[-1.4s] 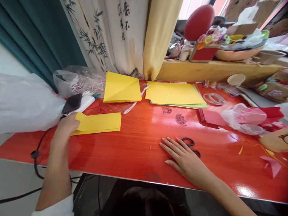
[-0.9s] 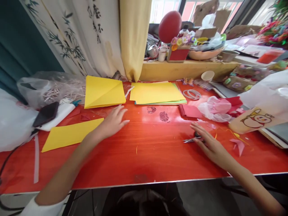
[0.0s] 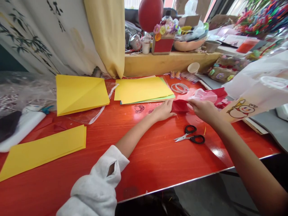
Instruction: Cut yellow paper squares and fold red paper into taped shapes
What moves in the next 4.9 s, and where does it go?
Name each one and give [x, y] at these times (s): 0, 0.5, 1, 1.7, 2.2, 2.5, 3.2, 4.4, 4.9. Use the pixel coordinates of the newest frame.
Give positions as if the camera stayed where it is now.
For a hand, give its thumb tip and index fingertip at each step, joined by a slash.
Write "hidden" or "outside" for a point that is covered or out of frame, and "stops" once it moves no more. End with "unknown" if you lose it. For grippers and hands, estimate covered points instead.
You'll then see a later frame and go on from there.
small red paper square: [180, 106] [162, 88] [189, 80] [184, 85] [138, 118] [128, 129] [124, 131] [125, 134] [124, 139]
small red paper square: hidden [161, 113] [164, 111] [179, 107] stops
left hand: [176, 113]/[175, 99] [148, 106]/[145, 99] [162, 111]/[158, 106] [173, 92]/[170, 93] [138, 123]/[138, 121] [125, 127]/[127, 129] [121, 129]/[125, 122] [123, 128]/[124, 128] [125, 130]/[121, 135]
right hand: [191, 103]/[187, 102] [173, 86]/[169, 88] [195, 87]/[196, 84] [190, 89]/[193, 87] [139, 115]/[140, 118] [129, 123]/[130, 129] [128, 129]/[126, 128] [125, 134]/[125, 134] [120, 143]/[119, 140]

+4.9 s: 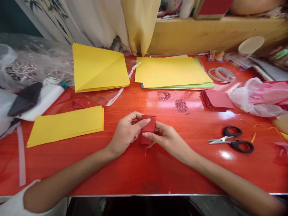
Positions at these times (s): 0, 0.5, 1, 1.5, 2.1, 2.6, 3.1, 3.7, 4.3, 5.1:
small red paper square: [148, 129] [143, 123] [142, 122] [142, 123] [141, 121] [142, 122] [142, 122] [142, 122] [142, 127] [145, 132]
left hand: [150, 119]/[144, 123] [142, 112]/[136, 119] [149, 118]/[143, 121] [149, 119]/[143, 120] [148, 117]/[143, 119] [148, 118]/[142, 121] [149, 119]/[142, 123] [150, 120]/[143, 122] [147, 117]/[139, 123] [148, 119]/[146, 126]
right hand: [144, 133]/[141, 130] [146, 131]/[144, 134] [146, 135]/[145, 139] [147, 140]/[141, 138] [145, 129]/[146, 137] [147, 132]/[144, 138] [145, 133]/[144, 140] [144, 133]/[145, 141] [145, 137]/[148, 147] [144, 136]/[150, 143]

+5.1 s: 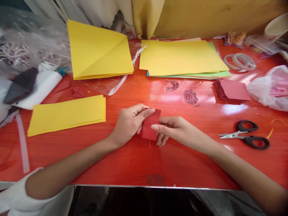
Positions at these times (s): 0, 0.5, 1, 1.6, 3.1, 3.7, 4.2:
small red paper square: [151, 124] [155, 132] [161, 121] [167, 119] [155, 117] [158, 111] [155, 111]
left hand: [155, 110]/[152, 118] [159, 117]/[158, 99] [160, 119]/[160, 99] [157, 113]/[156, 110] [161, 123]/[160, 107] [152, 110]/[153, 107] [153, 109]/[155, 102]
right hand: [150, 128]/[156, 135] [156, 113]/[156, 119] [164, 106]/[166, 114] [173, 101]/[175, 110] [162, 110]/[159, 102] [165, 108]/[161, 104] [158, 118]/[155, 108]

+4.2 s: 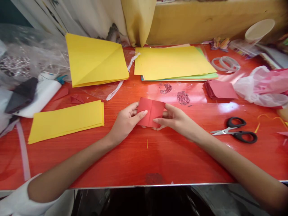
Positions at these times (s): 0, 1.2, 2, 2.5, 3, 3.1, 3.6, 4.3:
small red paper square: [150, 113] [154, 127] [155, 126] [154, 127] [153, 126] [153, 127] [153, 130] [153, 130]
left hand: [148, 111]/[150, 105] [147, 120]/[156, 111] [151, 119]/[159, 112] [150, 119]/[157, 113] [150, 117]/[153, 114] [150, 118]/[152, 114] [152, 119]/[153, 118] [153, 119]/[151, 119]
right hand: [153, 120]/[150, 110] [157, 112]/[151, 117] [158, 109]/[152, 116] [158, 111]/[156, 120] [157, 112]/[154, 118] [158, 110]/[154, 118] [154, 114]/[159, 123] [154, 114]/[157, 123]

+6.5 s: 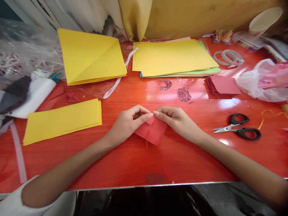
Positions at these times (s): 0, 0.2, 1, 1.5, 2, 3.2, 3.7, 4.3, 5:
small red paper square: [151, 129] [151, 129] [152, 130] [152, 131] [161, 123] [149, 127] [150, 125] [149, 126] [148, 128]
left hand: [153, 115]/[150, 118] [153, 114]/[145, 125] [153, 119]/[144, 128] [154, 119]/[148, 125] [149, 119]/[144, 126] [150, 115]/[151, 119] stops
right hand: [154, 113]/[155, 121] [154, 113]/[155, 122] [153, 114]/[152, 122] [155, 113]/[157, 124] [160, 109]/[164, 118] [149, 119]/[146, 112] [160, 104]/[145, 113] [154, 109]/[147, 121] [151, 116]/[148, 124]

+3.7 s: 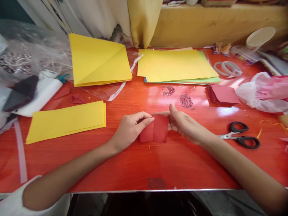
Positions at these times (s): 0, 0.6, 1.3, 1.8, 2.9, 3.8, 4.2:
small red paper square: [154, 129] [154, 130] [153, 132] [152, 133] [151, 133] [153, 138] [152, 137]
right hand: [165, 109]/[150, 117] [159, 113]/[152, 125] [156, 120]/[152, 128] [155, 122]/[148, 126] [151, 124]/[149, 122] [152, 127]/[146, 120] [151, 130]/[147, 123]

